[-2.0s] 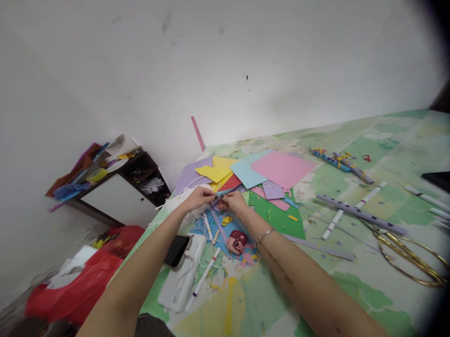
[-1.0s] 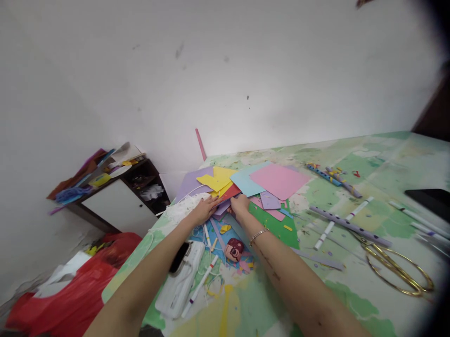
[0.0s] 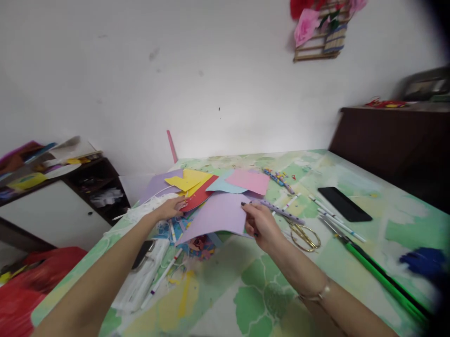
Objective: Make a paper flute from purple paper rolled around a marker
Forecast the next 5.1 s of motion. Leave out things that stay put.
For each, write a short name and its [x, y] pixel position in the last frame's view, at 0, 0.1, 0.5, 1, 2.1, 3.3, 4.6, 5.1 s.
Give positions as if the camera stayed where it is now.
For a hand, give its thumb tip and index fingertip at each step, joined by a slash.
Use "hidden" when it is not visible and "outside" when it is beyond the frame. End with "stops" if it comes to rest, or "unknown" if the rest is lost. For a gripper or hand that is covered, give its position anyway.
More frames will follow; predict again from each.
light purple paper sheet: [219, 214] [227, 231] [271, 272] [282, 297] [277, 289] [274, 271] [273, 266] [272, 266]
right hand: [242, 206]/[246, 213] [256, 220]/[264, 232] [306, 280]/[318, 299] outside outside [289, 323]/[284, 326] [271, 307]/[269, 309] [271, 309]/[269, 313]

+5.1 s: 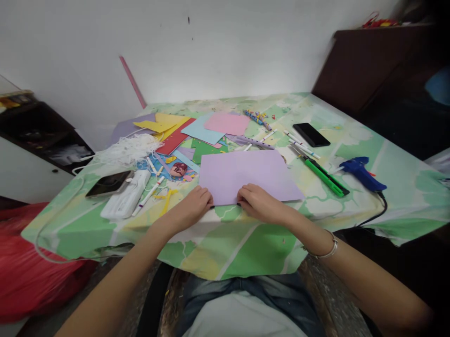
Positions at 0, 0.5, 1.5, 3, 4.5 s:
left hand: [212, 204]/[210, 208] [193, 204]/[191, 209] [231, 201]/[232, 206] [252, 200]/[253, 204] [231, 201]/[229, 205]
right hand: [241, 201]/[240, 205] [242, 201]/[240, 205] [256, 202]/[257, 202] [284, 199]/[286, 201] [268, 200]/[267, 203]

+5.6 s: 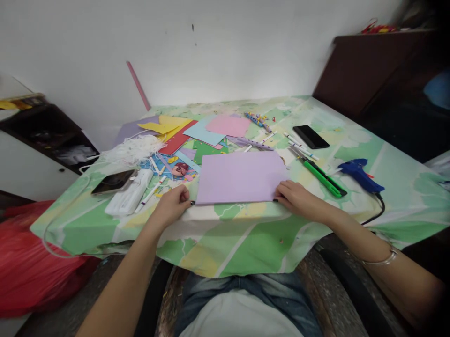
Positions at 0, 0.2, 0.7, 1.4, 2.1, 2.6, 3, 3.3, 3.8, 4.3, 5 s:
light purple paper sheet: [243, 177] [243, 177] [245, 176] [244, 176] [239, 178] [238, 180] [238, 179] [236, 179] [232, 181] stops
left hand: [190, 202]/[188, 200] [201, 196]/[204, 191] [226, 201]/[226, 204] [207, 202]/[206, 202] [194, 203]/[191, 203] [200, 202]/[204, 198] [251, 224]/[251, 206] [258, 216]/[256, 201] [285, 199]/[281, 199] [283, 196]/[278, 198] [276, 197]/[274, 196]
right hand: [275, 198]/[279, 200] [273, 199]/[275, 200] [240, 199]/[239, 201] [253, 199]/[257, 201] [283, 199]/[288, 198] [310, 189]/[302, 188] [277, 213]/[266, 200] [299, 200]/[296, 198] [299, 199]/[296, 201] [299, 200]/[297, 202] [309, 195]/[303, 192]

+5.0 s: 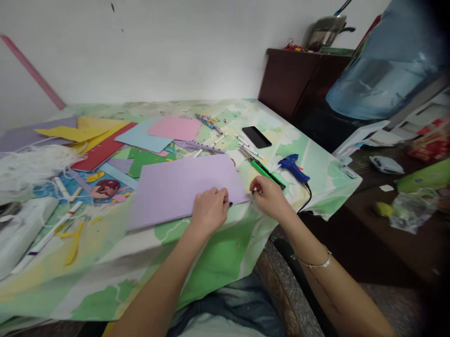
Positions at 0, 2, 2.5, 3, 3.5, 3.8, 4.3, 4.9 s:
light purple paper sheet: [188, 188] [201, 184] [201, 184] [201, 181] [202, 179] [202, 178] [197, 180] [197, 180]

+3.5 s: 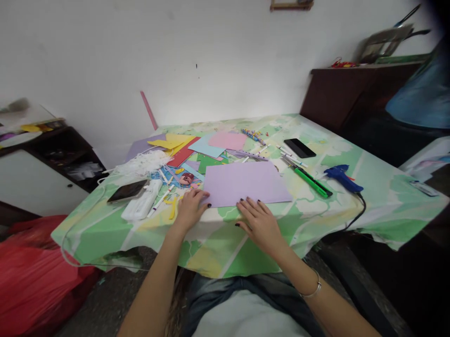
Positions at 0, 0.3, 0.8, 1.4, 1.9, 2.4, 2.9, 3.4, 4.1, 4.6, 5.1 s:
light purple paper sheet: [245, 183] [245, 182] [241, 183] [240, 183] [238, 185] [230, 191] [227, 198] [228, 198] [231, 191] [231, 189] [235, 189]
left hand: [207, 203]/[208, 196] [211, 205]/[217, 199] [241, 222]/[238, 206] [241, 226]/[237, 207] [240, 225]/[236, 207] [278, 203]/[277, 203] [276, 200]/[276, 204] [276, 199]/[277, 200] [279, 200]/[277, 198] [271, 200]/[273, 197] [247, 201]/[245, 200]
right hand: [239, 221]/[237, 204] [236, 224]/[236, 204] [253, 221]/[252, 203] [283, 217]/[284, 203] [309, 208]/[302, 199] [292, 201]/[289, 202] [293, 201]/[288, 202] [292, 200]/[293, 199] [293, 212]/[284, 200] [291, 215]/[283, 202] [279, 214]/[273, 200]

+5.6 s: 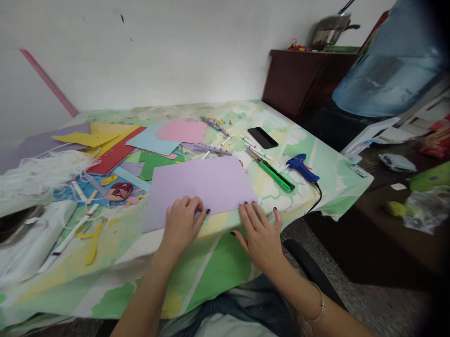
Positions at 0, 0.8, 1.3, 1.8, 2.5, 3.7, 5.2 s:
light purple paper sheet: [199, 189] [199, 189] [201, 187] [202, 188] [203, 188] [206, 174] [184, 192]
green utility knife: [274, 173] [274, 173] [274, 173] [274, 173] [270, 171] [295, 213] [276, 254]
left hand: [203, 209]/[200, 211] [183, 230]/[189, 220] [194, 243]/[187, 221] [169, 249]/[155, 228] [161, 223]/[160, 232] [245, 201]/[245, 207] [219, 216]/[230, 200]
right hand: [236, 229]/[238, 205] [220, 247]/[220, 218] [220, 236]/[224, 211] [237, 228]/[239, 207] [282, 183]/[285, 179] [313, 239]/[301, 218] [295, 276]/[284, 249]

